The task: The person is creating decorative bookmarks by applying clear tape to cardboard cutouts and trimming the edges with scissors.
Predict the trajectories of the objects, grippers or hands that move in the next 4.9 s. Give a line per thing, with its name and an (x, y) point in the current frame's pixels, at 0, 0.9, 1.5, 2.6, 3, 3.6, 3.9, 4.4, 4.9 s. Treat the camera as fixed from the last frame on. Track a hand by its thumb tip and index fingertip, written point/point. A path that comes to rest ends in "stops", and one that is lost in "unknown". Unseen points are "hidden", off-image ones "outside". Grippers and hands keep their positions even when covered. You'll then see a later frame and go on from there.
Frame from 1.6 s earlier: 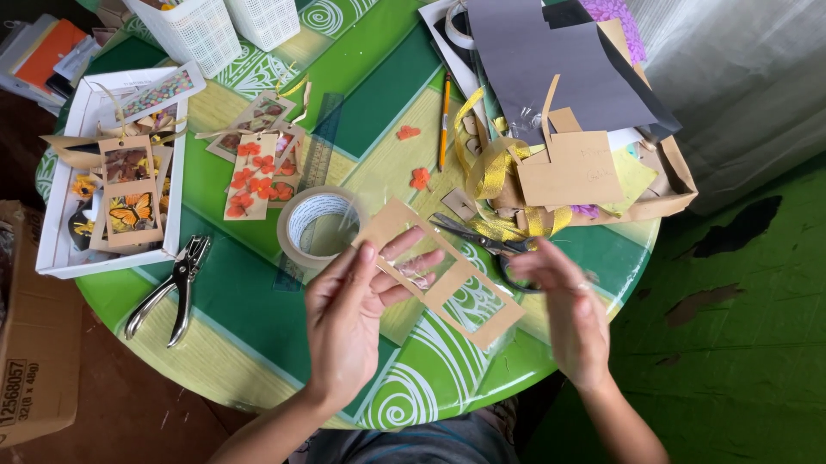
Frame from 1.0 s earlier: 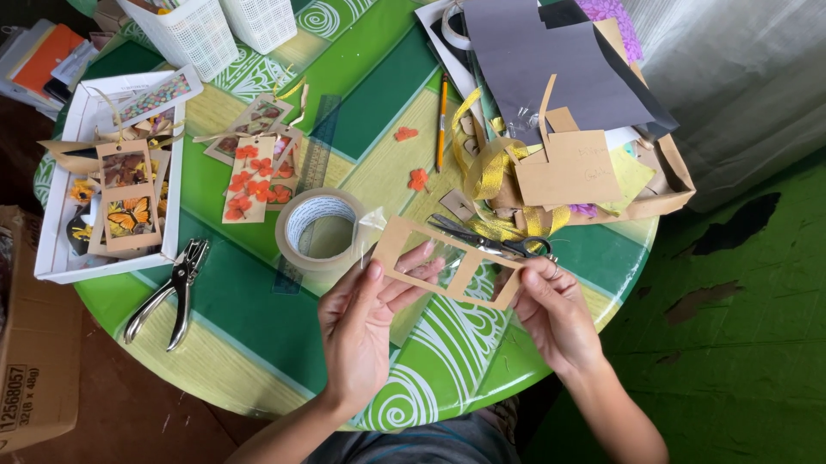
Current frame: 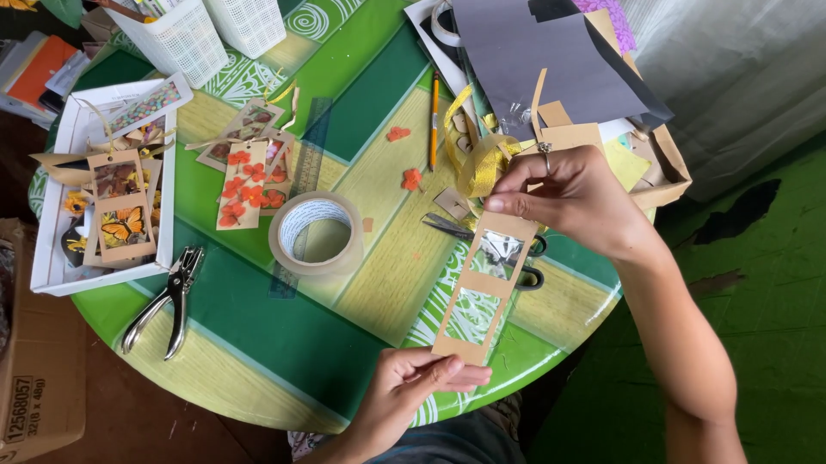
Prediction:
two-window cardboard bookmark: (484, 284) (513, 238) (471, 296) (406, 323) (397, 306) (406, 284) (408, 280) (410, 277) (415, 278)
orange pressed flower: (410, 179) (410, 179) (410, 179) (410, 179) (405, 178) (444, 295) (424, 303) (407, 300) (409, 310)
left hand: (459, 362)/(484, 365) (384, 344)/(390, 269) (452, 270)/(482, 269) (384, 283)/(424, 282) (374, 283)/(409, 262) (387, 265)/(409, 243) (395, 259)/(416, 233) (398, 258)/(419, 236) (393, 241)/(422, 237)
right hand: (490, 206)/(491, 203) (548, 179)/(547, 174) (475, 223)/(477, 216) (419, 170)/(410, 154) (412, 180)/(413, 175) (471, 303)/(462, 283) (450, 317)/(454, 297) (439, 310)/(437, 291) (438, 315)/(435, 301)

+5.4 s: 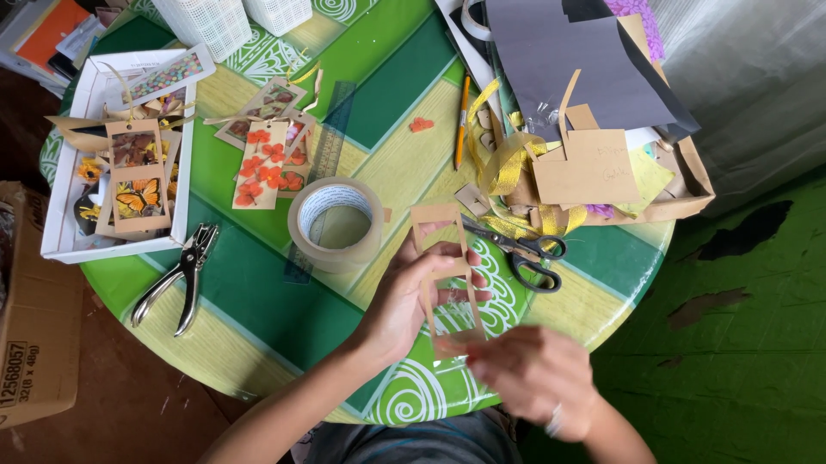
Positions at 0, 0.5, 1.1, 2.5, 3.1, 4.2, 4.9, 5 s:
two-window cardboard bookmark: (448, 278) (448, 281) (451, 289) (455, 273) (444, 262) (482, 266) (483, 244) (484, 243)
orange pressed flower: (461, 332) (472, 356) (452, 315) (451, 303) (453, 291) (474, 292) (485, 271) (483, 271)
left hand: (449, 259)/(451, 235) (449, 238)/(472, 247) (441, 203)/(493, 229) (424, 213)/(478, 220) (391, 223)/(463, 219) (420, 232)/(426, 175) (477, 273)/(486, 297) (456, 263)/(460, 306)
right hand: (476, 373)/(476, 370) (490, 364)/(498, 326) (455, 312)/(446, 287) (447, 300)/(451, 286) (480, 313)/(480, 276) (483, 289)/(477, 284) (504, 254)/(493, 285) (502, 251)/(489, 282)

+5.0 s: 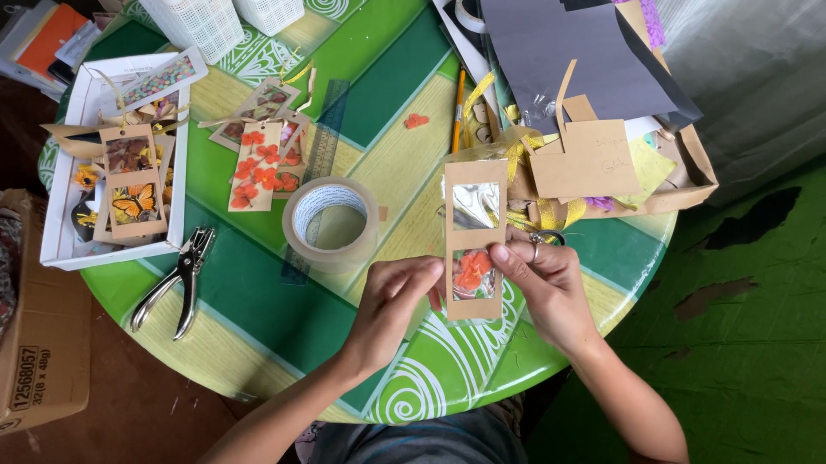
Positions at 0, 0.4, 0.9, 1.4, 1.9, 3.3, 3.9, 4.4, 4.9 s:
two-window cardboard bookmark: (475, 240) (482, 243) (474, 246) (457, 231) (451, 228) (385, 302) (431, 309) (412, 294) (451, 326)
orange pressed flower: (472, 269) (476, 270) (464, 274) (455, 258) (450, 257) (394, 323) (437, 331) (420, 317) (455, 349)
orange pressed flower: (416, 121) (416, 121) (416, 121) (416, 121) (416, 121) (416, 121) (422, 115) (454, 186) (452, 302)
left hand: (446, 261)/(452, 304) (472, 285)/(470, 301) (483, 292)/(474, 307) (477, 272)/(468, 292) (471, 274)/(465, 271) (353, 293)/(382, 262) (406, 294)/(437, 266) (380, 281)/(411, 249) (424, 312)/(456, 283)
right hand: (494, 248)/(481, 280) (486, 264)/(481, 281) (473, 266)/(469, 271) (468, 279)/(469, 285) (474, 286)/(467, 285) (461, 158)/(454, 145) (434, 114)/(439, 122) (479, 194)/(471, 193) (477, 318)/(480, 313)

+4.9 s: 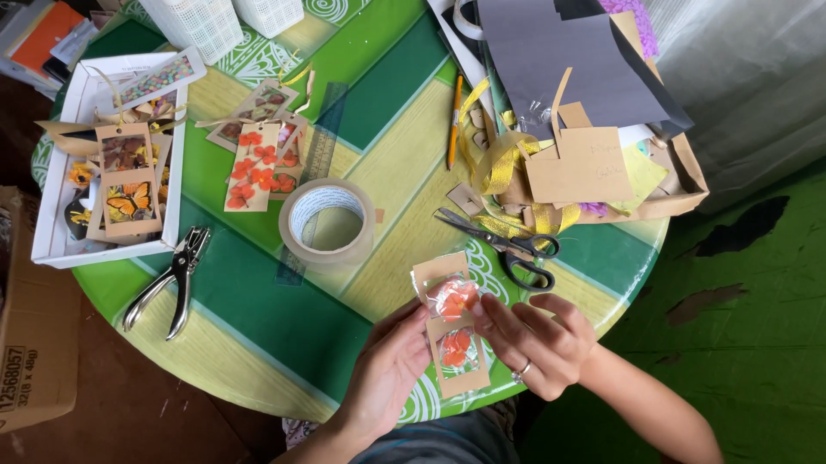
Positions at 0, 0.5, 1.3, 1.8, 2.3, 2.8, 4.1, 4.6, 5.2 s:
two-window cardboard bookmark: (450, 325) (446, 318) (456, 350) (455, 338) (452, 331) stops
orange pressed flower: (454, 348) (450, 339) (451, 376) (452, 361) (455, 354) (452, 350) (449, 353) stops
orange pressed flower: (453, 299) (446, 291) (475, 298) (474, 318) (455, 311) (449, 303) (442, 301) (443, 297) (441, 304)
left hand: (424, 311)/(456, 282) (424, 312)/(459, 294) (437, 320)/(472, 311) (431, 321)/(464, 293) (426, 321)/(459, 288) (426, 320)/(460, 297) (421, 318)/(455, 285) (432, 319)/(451, 293) (443, 315)/(458, 291)
right hand: (476, 317)/(480, 311) (464, 317)/(463, 300) (496, 297)/(496, 294) (486, 329)/(498, 336) (472, 340)/(474, 330) (476, 340)/(470, 320) (481, 353)/(454, 313) (464, 350)/(442, 307) (492, 326)/(451, 292)

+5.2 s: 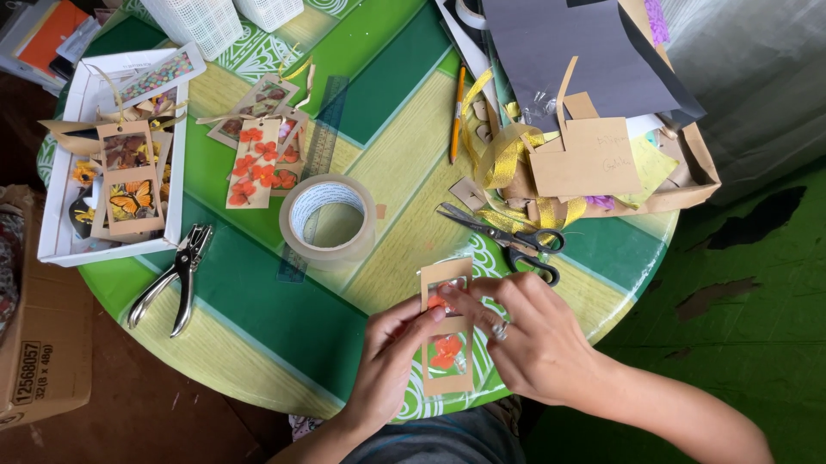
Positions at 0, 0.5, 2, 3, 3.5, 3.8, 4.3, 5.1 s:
two-window cardboard bookmark: (447, 327) (457, 329) (435, 284) (404, 306) (422, 318) (428, 328) (434, 337) (429, 336)
orange pressed flower: (445, 352) (454, 355) (432, 306) (381, 323) (391, 335) (399, 351) hidden hidden
orange pressed flower: (439, 302) (452, 303) (440, 251) (433, 292) (451, 314) (460, 327) (459, 340) (457, 340)
black-handled scissors: (505, 237) (505, 237) (505, 237) (511, 234) (540, 383) (542, 377) (535, 382) (529, 377)
left hand: (442, 312)/(459, 288) (441, 312)/(473, 301) (435, 256)/(453, 243) (446, 287)/(437, 304) (474, 288)/(456, 322) (482, 301)/(457, 339) (484, 314)/(469, 350) (478, 314)/(452, 347)
right hand: (492, 323)/(451, 289) (461, 300)/(449, 302) (548, 343)/(551, 316) (547, 273)/(543, 247) (571, 445)/(498, 389) (567, 436)/(498, 404) (560, 433)/(502, 413) (548, 424)/(511, 414)

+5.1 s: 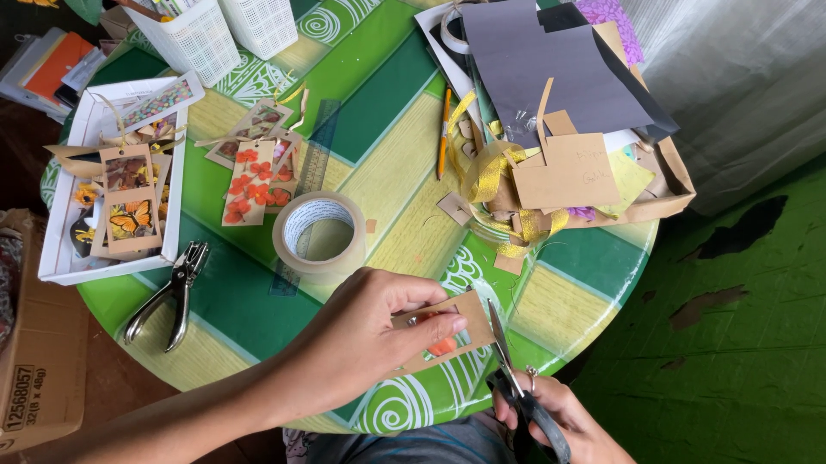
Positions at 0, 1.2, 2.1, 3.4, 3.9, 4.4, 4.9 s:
two-window cardboard bookmark: (416, 342) (429, 362) (428, 362) (478, 270) (448, 296) (425, 242) (433, 248)
orange pressed flower: hidden hidden hidden (449, 275) (424, 317) (433, 278) (443, 297)
orange pressed flower: (441, 344) (455, 361) (454, 359) (507, 265) (468, 281) (418, 212) (432, 220)
black-handled scissors: (511, 379) (508, 372) (506, 367) (614, 216) (520, 167) (504, 275) (493, 383)
left hand: (461, 319)/(437, 351) (481, 321)/(470, 352) (482, 318)/(459, 353) (428, 300)/(423, 295) (425, 286)/(432, 287) (405, 279)/(377, 211) (446, 325)/(433, 283)
right hand: (532, 425)/(500, 420) (521, 420)/(496, 411) (502, 406)/(503, 414) (534, 249)/(541, 237) (573, 179)/(474, 215) (556, 329)/(460, 338) (508, 458)/(460, 414)

